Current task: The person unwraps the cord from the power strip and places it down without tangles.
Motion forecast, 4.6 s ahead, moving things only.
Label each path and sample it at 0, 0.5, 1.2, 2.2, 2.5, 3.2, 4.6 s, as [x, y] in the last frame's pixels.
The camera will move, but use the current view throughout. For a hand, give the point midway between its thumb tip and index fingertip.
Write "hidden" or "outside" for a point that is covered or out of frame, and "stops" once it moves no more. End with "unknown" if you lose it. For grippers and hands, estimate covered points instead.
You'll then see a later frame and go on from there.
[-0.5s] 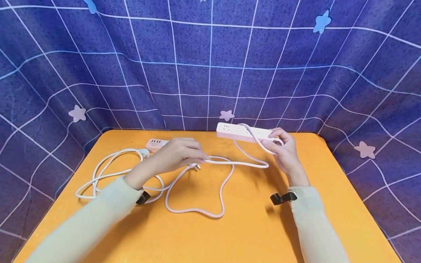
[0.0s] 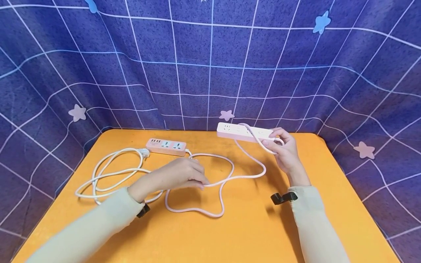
left hand: [202, 187] [196, 201] [196, 201] [232, 173] [235, 181] [232, 181] [214, 140]

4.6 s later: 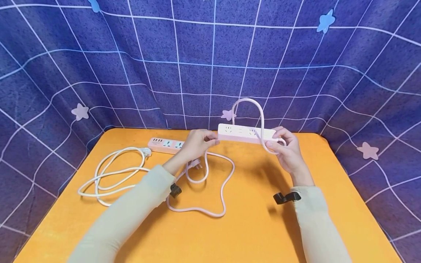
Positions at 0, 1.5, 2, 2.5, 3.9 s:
long white and pink power strip with cord: [248, 134] [255, 136] [258, 137] [255, 137] [250, 146]
left hand: [215, 140] [204, 132] [203, 152] [204, 188] [222, 220]
right hand: [267, 142] [272, 143] [272, 143] [268, 142] [259, 148]

